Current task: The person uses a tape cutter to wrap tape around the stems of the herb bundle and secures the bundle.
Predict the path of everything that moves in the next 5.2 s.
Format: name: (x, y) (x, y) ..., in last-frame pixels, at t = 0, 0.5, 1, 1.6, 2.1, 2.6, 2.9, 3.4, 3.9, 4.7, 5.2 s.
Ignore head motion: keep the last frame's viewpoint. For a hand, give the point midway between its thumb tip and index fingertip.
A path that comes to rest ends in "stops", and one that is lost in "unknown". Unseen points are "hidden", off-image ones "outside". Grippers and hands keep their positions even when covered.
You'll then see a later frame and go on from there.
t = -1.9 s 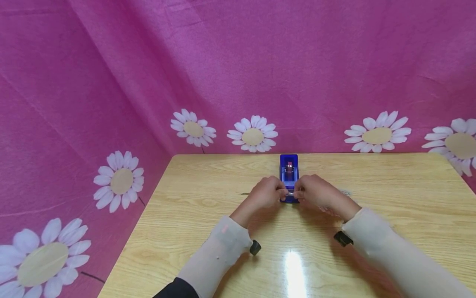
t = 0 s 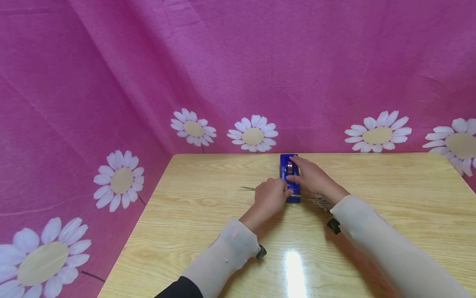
pink and pale green herb bundle: (296, 195) (296, 195) (293, 200) (295, 201) (296, 202) (295, 205) (294, 205) (287, 209) (272, 211) (231, 205) (234, 196)
left hand: (290, 192) (289, 191) (287, 195) (289, 194) (291, 197) (291, 203) (290, 203) (281, 206) (265, 208) (228, 205) (236, 198)

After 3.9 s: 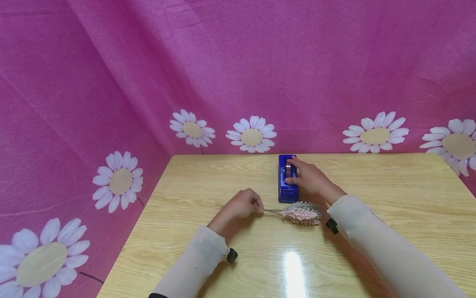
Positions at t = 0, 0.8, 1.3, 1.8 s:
pink and pale green herb bundle: (271, 211) (230, 206) (233, 197) (241, 192)
left hand: (264, 208) (226, 206) (235, 198) (245, 188)

